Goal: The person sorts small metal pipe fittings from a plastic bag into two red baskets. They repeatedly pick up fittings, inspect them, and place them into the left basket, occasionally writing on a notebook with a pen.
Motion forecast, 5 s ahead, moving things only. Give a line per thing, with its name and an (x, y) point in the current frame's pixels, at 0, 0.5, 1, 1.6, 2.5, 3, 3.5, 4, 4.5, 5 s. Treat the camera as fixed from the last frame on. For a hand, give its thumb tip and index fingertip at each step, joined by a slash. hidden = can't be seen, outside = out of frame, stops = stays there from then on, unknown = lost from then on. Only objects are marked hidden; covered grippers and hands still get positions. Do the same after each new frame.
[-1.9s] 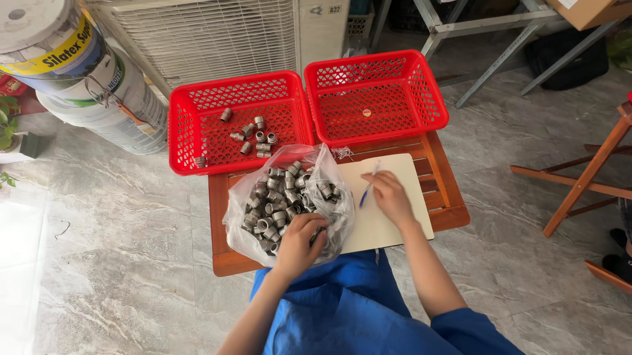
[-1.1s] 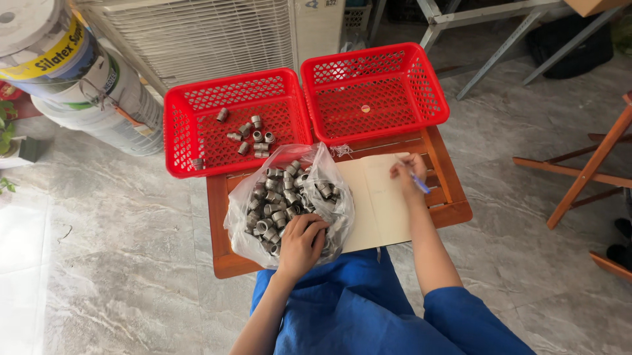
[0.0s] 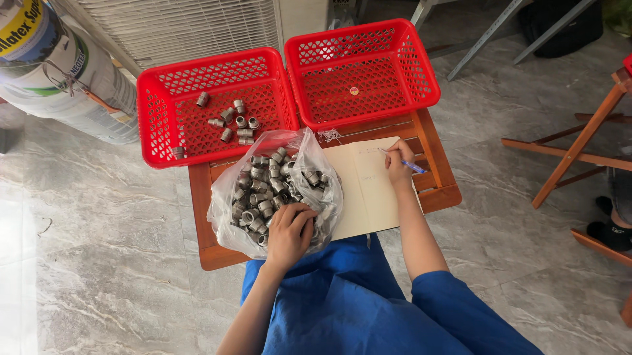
blue and clear pen: (404, 162) (406, 164) (383, 179) (337, 187) stops
threaded metal pipe fitting: hidden hidden hidden hidden (293, 202) (302, 212) (306, 219) (302, 218) (300, 224) (303, 230)
left hand: (308, 217)/(314, 216) (308, 218)/(314, 218) (309, 218)/(315, 217) (298, 234)/(298, 220) (289, 213)/(288, 198) (291, 224)/(285, 207) (302, 232)/(293, 218) (292, 226)/(290, 214) (298, 234)/(292, 215) (307, 235)/(302, 221)
right hand: (389, 151)/(388, 155) (390, 153)/(389, 159) (375, 157)/(376, 147) (352, 172)/(344, 158) (303, 219)/(298, 192) (310, 222)/(312, 196) (313, 226)/(312, 209) (309, 223)/(308, 202) (308, 227)/(303, 207) (306, 226)/(298, 208)

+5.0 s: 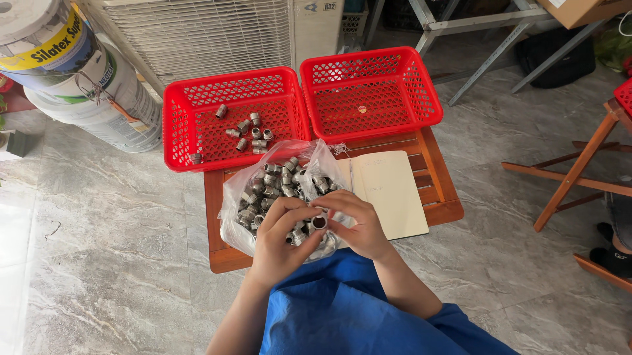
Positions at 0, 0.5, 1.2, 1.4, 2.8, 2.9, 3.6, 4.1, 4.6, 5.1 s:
blue and clear pen: (352, 180) (352, 180) (352, 180) (352, 180) (352, 180) (352, 180) (352, 180) (360, 177) (442, 135) (412, 159)
threaded metal pipe fitting: (319, 222) (321, 225) (324, 216) (325, 220) (317, 229) (314, 225) (236, 131) (245, 120) stops
left hand: (322, 226)/(319, 212) (321, 221)/(323, 210) (315, 225)/(313, 210) (316, 229)/(312, 210) (321, 235)/(318, 219) (319, 232)/(317, 215) (242, 135)/(236, 124) (302, 196)/(306, 175) (335, 223)/(337, 219) (333, 223)/(335, 222)
right hand: (321, 220)/(314, 203) (321, 235)/(317, 218) (328, 224)/(328, 204) (330, 226)/(329, 204) (322, 231)/(315, 210) (322, 227)/(316, 208) (352, 174)/(357, 166) (361, 170)/(354, 162) (445, 126)/(438, 131) (396, 162)/(395, 163)

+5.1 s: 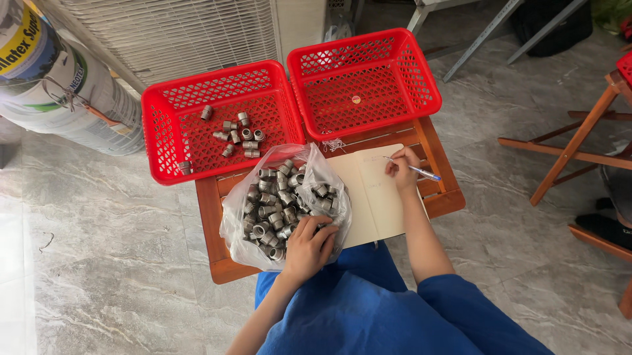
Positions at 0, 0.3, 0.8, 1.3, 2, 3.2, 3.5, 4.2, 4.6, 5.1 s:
blue and clear pen: (413, 169) (407, 167) (403, 167) (401, 170) (388, 178) (344, 188) stops
threaded metal pipe fitting: hidden hidden hidden hidden hidden (273, 207) (317, 220) stops
left hand: (332, 232)/(334, 230) (331, 231)/(334, 230) (330, 231)/(333, 230) (330, 231)/(333, 229) (326, 231)/(332, 228) (281, 203)/(275, 201) (313, 230)/(306, 223) (314, 234)/(308, 214) (314, 235)/(306, 218) (313, 233)/(306, 220)
right hand: (393, 157)/(392, 157) (390, 157)/(389, 160) (387, 158)/(385, 159) (388, 158)/(386, 161) (379, 157)/(380, 149) (349, 180)/(340, 173) (318, 234)/(314, 203) (324, 230)/(325, 208) (322, 238)/(327, 222) (325, 229)/(323, 209)

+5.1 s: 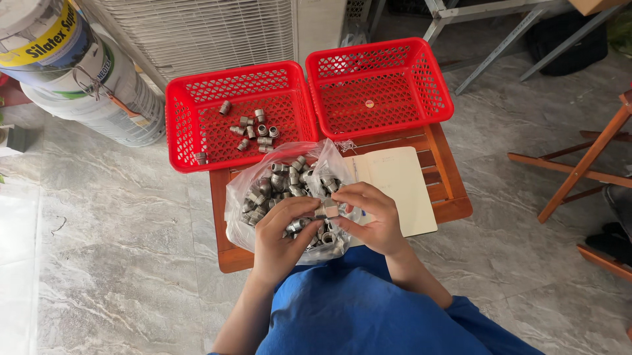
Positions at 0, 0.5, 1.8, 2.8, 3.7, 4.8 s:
blue and clear pen: (357, 177) (357, 177) (357, 177) (359, 190) (403, 142) (416, 162)
threaded metal pipe fitting: (328, 209) (327, 218) (323, 212) (229, 137) (222, 106) (222, 106)
left hand: (322, 219)/(317, 205) (333, 223)/(328, 209) (317, 221)/(316, 206) (235, 137)/(227, 129) (329, 222)/(335, 216) (329, 215)/(334, 215)
right hand: (333, 217)/(333, 197) (321, 221)/(320, 200) (327, 221)/(327, 198) (357, 185)/(359, 176) (410, 143)/(408, 125) (402, 158)/(402, 160)

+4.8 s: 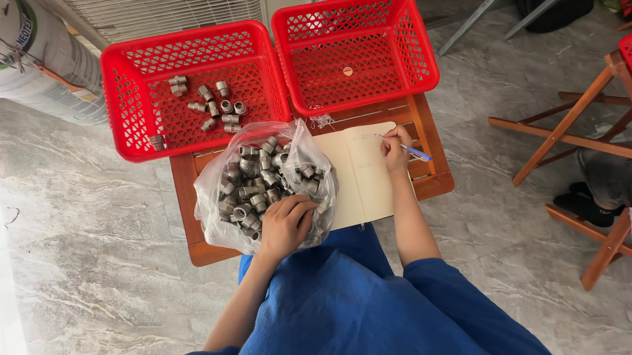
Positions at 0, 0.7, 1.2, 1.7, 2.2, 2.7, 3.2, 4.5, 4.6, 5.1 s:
blue and clear pen: (405, 147) (397, 149) (426, 149) (354, 180) (343, 171) stops
threaded metal pipe fitting: hidden hidden hidden hidden hidden (245, 192) (301, 219) (302, 229) (300, 229) (311, 238)
left hand: (310, 207)/(315, 206) (310, 206)/(315, 206) (310, 206)/(316, 205) (281, 202)/(285, 194) (248, 200)/(248, 187) (249, 200)/(249, 186) (297, 224)/(291, 206) (292, 230)/(285, 212) (290, 231)/(284, 212) (318, 239)/(318, 223)
right hand: (388, 135)/(387, 137) (381, 137)/(380, 141) (397, 133)/(396, 132) (349, 158)/(340, 148) (360, 162)/(347, 150) (353, 172)/(341, 166) (306, 215)/(302, 187) (309, 222)/(306, 206) (307, 223)/(305, 205) (299, 225)/(300, 210)

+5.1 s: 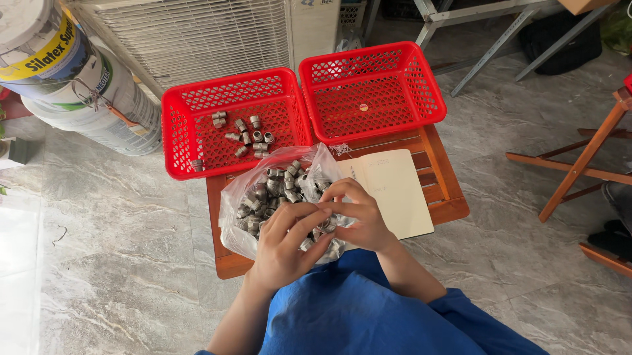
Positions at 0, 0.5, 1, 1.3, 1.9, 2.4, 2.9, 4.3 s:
blue and clear pen: (353, 173) (353, 173) (353, 173) (353, 173) (353, 173) (353, 173) (362, 183) (419, 162)
threaded metal pipe fitting: (325, 221) (323, 217) (325, 220) (325, 215) (293, 168) (215, 148) (230, 145) (230, 145)
left hand: (332, 229)/(331, 212) (312, 226)/(312, 210) (320, 229)/(316, 213) (320, 228)/(313, 208) (286, 181)/(284, 162) (224, 149)/(215, 140) (309, 210)/(308, 189) (331, 219)/(329, 212)
right hand: (315, 223)/(316, 210) (329, 222)/(328, 204) (330, 228)/(333, 212) (331, 225)/(331, 206) (334, 217)/(335, 187) (356, 191)/(360, 182) (353, 190)/(360, 189) (401, 158)/(402, 158)

